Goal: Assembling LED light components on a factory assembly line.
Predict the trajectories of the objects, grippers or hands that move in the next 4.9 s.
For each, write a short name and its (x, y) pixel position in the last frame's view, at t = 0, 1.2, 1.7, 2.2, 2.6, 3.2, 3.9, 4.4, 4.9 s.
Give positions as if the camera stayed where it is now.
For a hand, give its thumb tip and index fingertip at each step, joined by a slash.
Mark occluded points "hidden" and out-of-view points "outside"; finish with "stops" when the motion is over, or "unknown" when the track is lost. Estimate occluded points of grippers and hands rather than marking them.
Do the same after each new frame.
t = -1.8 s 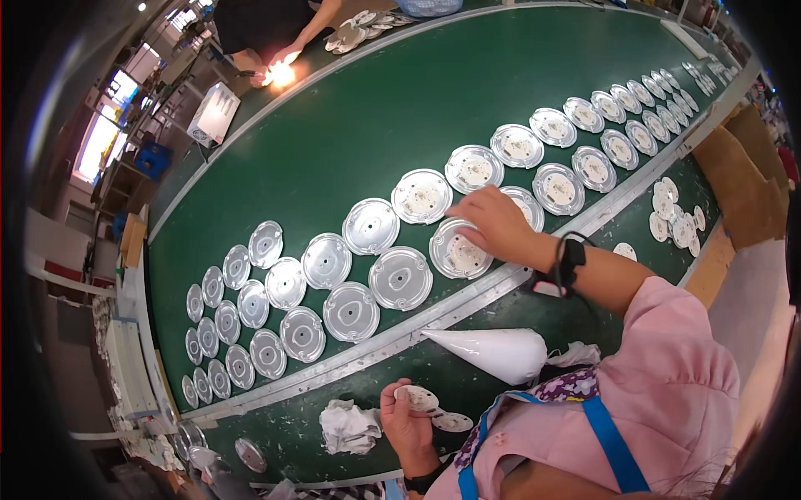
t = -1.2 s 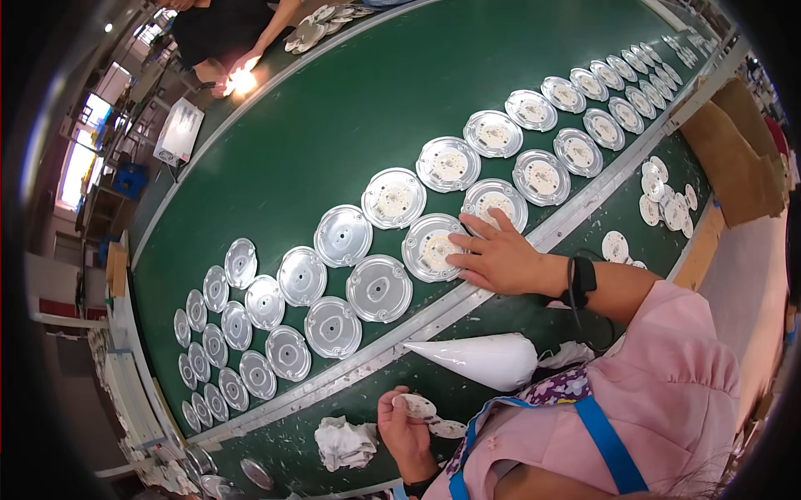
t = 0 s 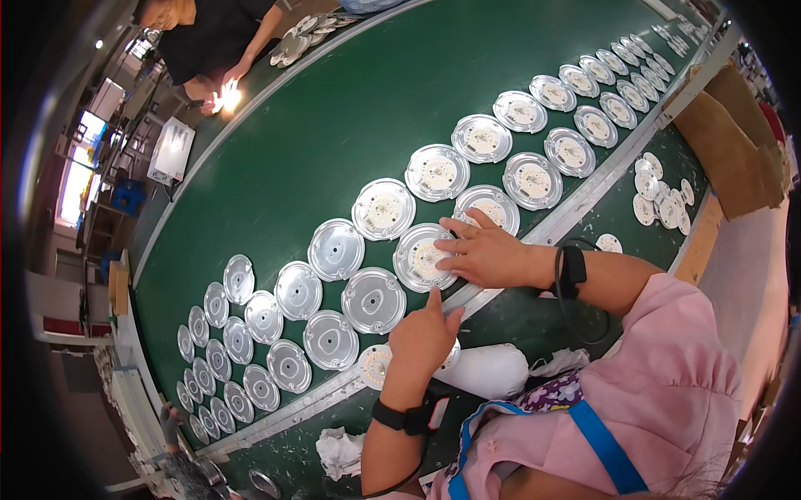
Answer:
round white LED board: (451, 355) (445, 350) (446, 348) (448, 347) (449, 347) (448, 345) (447, 346) (447, 345) (402, 396)
round white LED board: (377, 365) (373, 360) (374, 358) (374, 357) (376, 357) (374, 354) (375, 353) (375, 352) (349, 415)
left hand: (460, 310)/(434, 292) (456, 307)/(422, 276) (460, 307)/(424, 277) (460, 307)/(424, 277) (459, 309)/(423, 274) (461, 307)/(423, 275) (459, 308)/(423, 275) (460, 306)/(422, 275) (305, 360)/(333, 315)

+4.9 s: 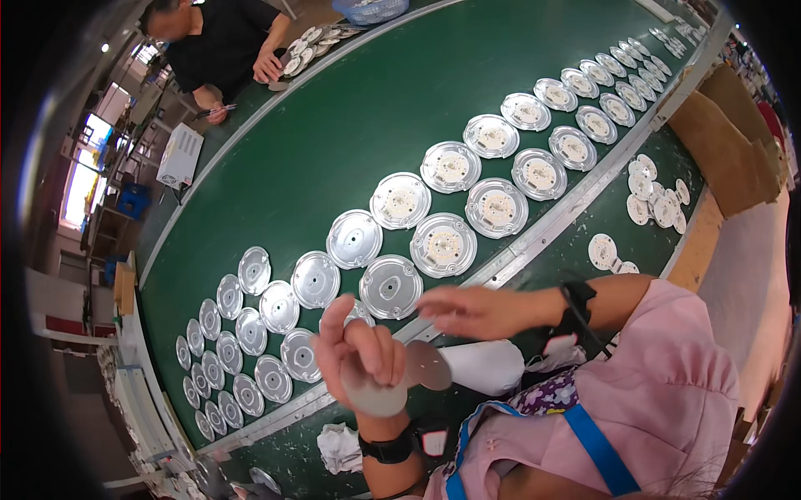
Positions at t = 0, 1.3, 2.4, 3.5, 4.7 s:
round white LED board: (427, 365) (408, 346) (390, 290) (391, 287) (378, 287)
round white LED board: (373, 386) (395, 357) (424, 363) (420, 360) (377, 303)
left hand: (331, 330)/(359, 286) (374, 360)/(382, 354) (416, 324)/(393, 306) (420, 323)/(393, 302) (363, 311)/(356, 296)
right hand: (439, 322)/(428, 308) (427, 347)/(432, 334) (410, 275)/(405, 263) (426, 289)/(411, 281) (395, 331)/(397, 315)

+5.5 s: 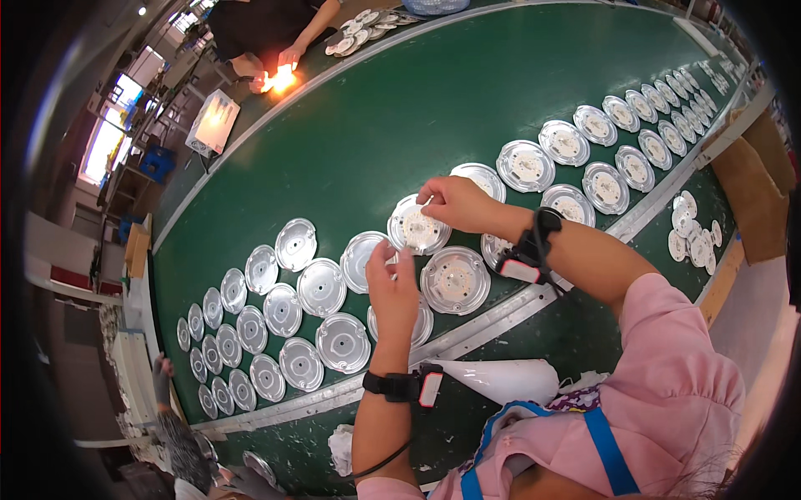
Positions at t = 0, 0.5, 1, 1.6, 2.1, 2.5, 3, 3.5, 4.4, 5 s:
round white LED board: (643, 286) (643, 286) (643, 286) (643, 286) (643, 286) (643, 286) (643, 286) (643, 286) (643, 286) (622, 314)
left hand: (406, 256)/(394, 242) (445, 267)/(417, 242) (438, 267)/(411, 244) (433, 265)/(410, 242) (428, 264)/(409, 243) (426, 263)/(407, 242) (426, 264)/(408, 243) (428, 264)/(408, 243) (484, 371)/(478, 347) (594, 352)/(590, 311)
right hand: (426, 217)/(422, 207) (444, 227)/(439, 220) (446, 237)/(437, 229) stops

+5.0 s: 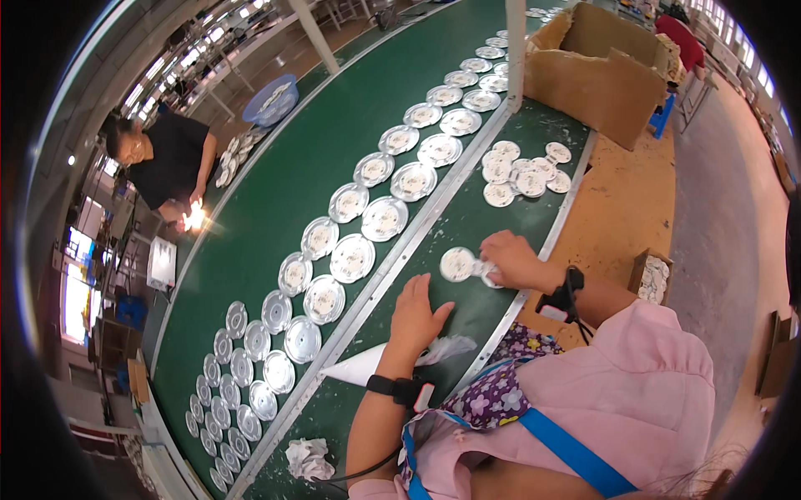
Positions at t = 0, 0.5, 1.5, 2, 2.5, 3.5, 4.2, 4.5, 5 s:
round white LED board: (457, 264) (473, 275) (409, 309) (355, 363) (313, 381) (281, 310) stops
round white LED board: (493, 275) (437, 289) (388, 355) (355, 407) (314, 408) (313, 351) stops
pile of white LED boards: (523, 172) (515, 175) (468, 274) (392, 318) stops
left hand: (452, 305)/(430, 276) (449, 302)/(434, 283) (401, 346)/(394, 334) (355, 394)/(357, 387) (290, 386)/(303, 392) (303, 325)/(289, 322) stops
right hand: (494, 274)/(487, 259) (523, 164)/(538, 143) (438, 280)/(433, 259) (350, 354)/(351, 345) (309, 363)/(319, 371) (299, 304)/(295, 301) stops

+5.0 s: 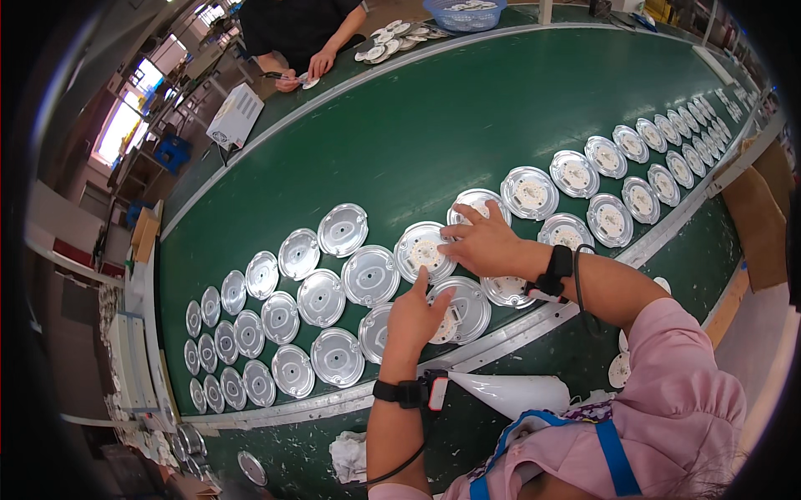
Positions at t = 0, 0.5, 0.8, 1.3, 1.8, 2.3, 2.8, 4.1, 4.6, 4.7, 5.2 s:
round white LED board: (443, 324) (445, 320) (440, 327) (461, 309) (456, 308) (455, 308) (456, 307) (456, 307) (454, 307) (455, 307) (462, 305)
left hand: (453, 292)/(421, 272) (445, 286)/(419, 270) (414, 304)/(411, 289) (463, 361)/(452, 346) (478, 351)/(460, 325) (481, 352)/(460, 324) (485, 350)/(460, 323) unknown
right hand: (458, 260)/(448, 252) (457, 256)/(447, 246) (466, 329)/(465, 324) (470, 292)/(465, 284) (489, 314)/(478, 304) (486, 312)/(476, 303) (486, 311)/(475, 300) (486, 312)/(474, 302) (485, 311)/(474, 302) (486, 312)/(474, 301) (606, 316)/(609, 274)

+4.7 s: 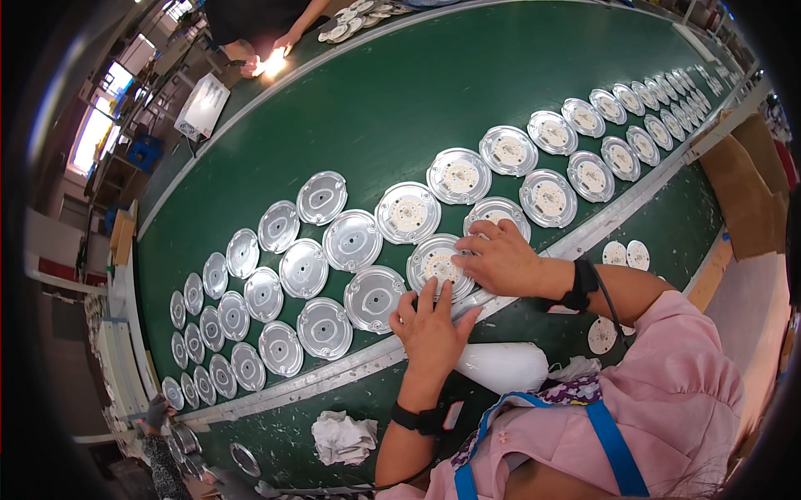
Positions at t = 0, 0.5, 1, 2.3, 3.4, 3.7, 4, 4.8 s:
pile of white LED boards: (613, 312) (613, 312) (613, 312) (622, 300) (598, 308) (596, 305) (587, 316) (610, 327)
cluster of joined white LED boards: hidden hidden hidden (580, 270) (522, 357) (519, 363) (524, 381) (522, 374)
left hand: (473, 310)/(447, 284) (450, 317)/(431, 301) (449, 323)/(429, 310) (587, 295)/(581, 279) (518, 390)/(510, 351) (506, 381)/(510, 349) (510, 394)/(512, 357) (520, 376)/(522, 351)
right hand: (473, 271)/(460, 261) (595, 271)/(595, 228) (603, 306)/(613, 246) (587, 326)/(590, 309) (577, 335)/(581, 310) (583, 317)/(578, 291) (584, 292)/(570, 266) (590, 324)/(590, 282)

